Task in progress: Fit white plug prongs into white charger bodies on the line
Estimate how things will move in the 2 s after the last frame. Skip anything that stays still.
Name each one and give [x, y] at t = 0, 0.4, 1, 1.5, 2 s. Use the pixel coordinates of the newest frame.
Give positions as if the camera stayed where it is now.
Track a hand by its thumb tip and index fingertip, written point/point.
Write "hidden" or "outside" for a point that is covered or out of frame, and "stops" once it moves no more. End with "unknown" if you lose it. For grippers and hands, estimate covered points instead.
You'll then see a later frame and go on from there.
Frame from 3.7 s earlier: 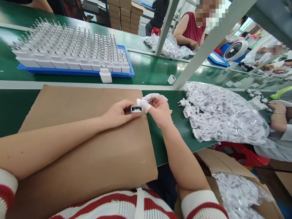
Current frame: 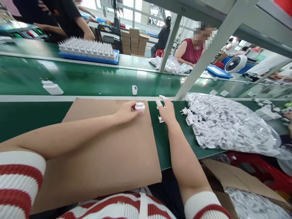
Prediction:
white charger body: [140, 108] [116, 85] [108, 87] stops
white plug prong cap: [140, 104] [116, 81] [105, 82] stops
white charger body: [135, 90] [135, 90] [139, 94] [138, 114] [132, 113]
white plug prong cap: hidden [164, 109] [154, 105] [145, 110] [141, 111]
left hand: [143, 111]/[141, 108] [120, 87]/[110, 80] [138, 99]/[139, 92] [143, 121]/[142, 116] [143, 121]/[142, 116]
right hand: [157, 103]/[158, 97] [163, 110]/[164, 103] [151, 105]/[157, 103] [144, 107]/[148, 107] [140, 110]/[143, 107]

